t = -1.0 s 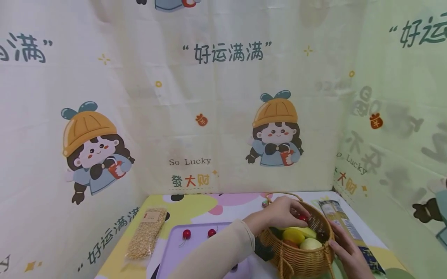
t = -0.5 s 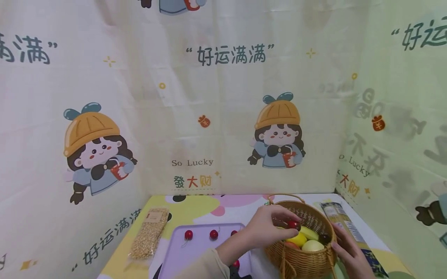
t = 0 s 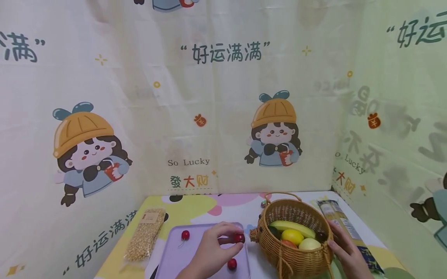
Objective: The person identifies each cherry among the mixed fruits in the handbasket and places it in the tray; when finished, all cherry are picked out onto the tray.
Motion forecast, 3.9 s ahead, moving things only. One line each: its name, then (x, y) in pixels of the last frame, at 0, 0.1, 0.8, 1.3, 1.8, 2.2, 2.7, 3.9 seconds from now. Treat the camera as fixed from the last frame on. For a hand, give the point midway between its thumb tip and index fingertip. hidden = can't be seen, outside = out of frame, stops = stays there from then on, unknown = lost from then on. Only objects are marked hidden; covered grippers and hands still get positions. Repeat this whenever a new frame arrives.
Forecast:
red cherry: (240, 238) (230, 242) (208, 259) stops
left hand: (245, 241) (235, 244) (212, 262) (214, 266) (220, 258) (261, 241) (300, 231) (323, 241)

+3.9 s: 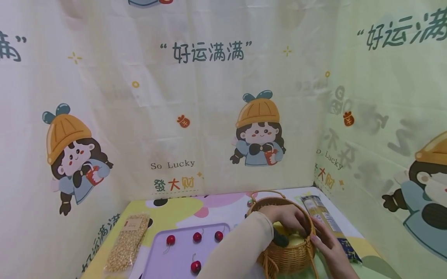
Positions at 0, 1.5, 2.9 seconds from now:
red cherry: hidden (266, 208) (171, 263)
left hand: (310, 236) (273, 213) (174, 267)

